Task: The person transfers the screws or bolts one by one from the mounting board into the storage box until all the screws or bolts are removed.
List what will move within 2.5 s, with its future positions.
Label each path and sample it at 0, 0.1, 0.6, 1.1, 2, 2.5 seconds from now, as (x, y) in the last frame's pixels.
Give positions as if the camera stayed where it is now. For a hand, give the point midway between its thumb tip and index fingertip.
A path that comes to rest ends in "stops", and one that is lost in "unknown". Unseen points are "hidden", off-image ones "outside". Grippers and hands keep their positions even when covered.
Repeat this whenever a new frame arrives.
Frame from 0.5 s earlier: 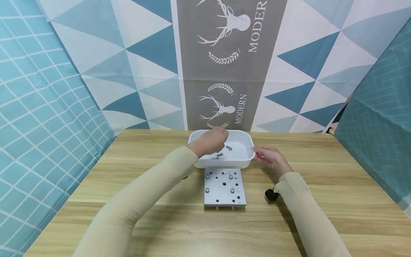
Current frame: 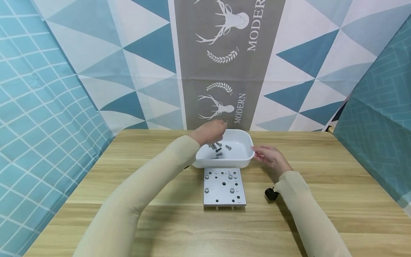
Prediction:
small silver bolt: (225, 123) (225, 122) (225, 122) (226, 123) (227, 144) (227, 144)
left hand: (219, 133) (219, 132) (218, 132) (218, 133) (214, 136) (211, 140)

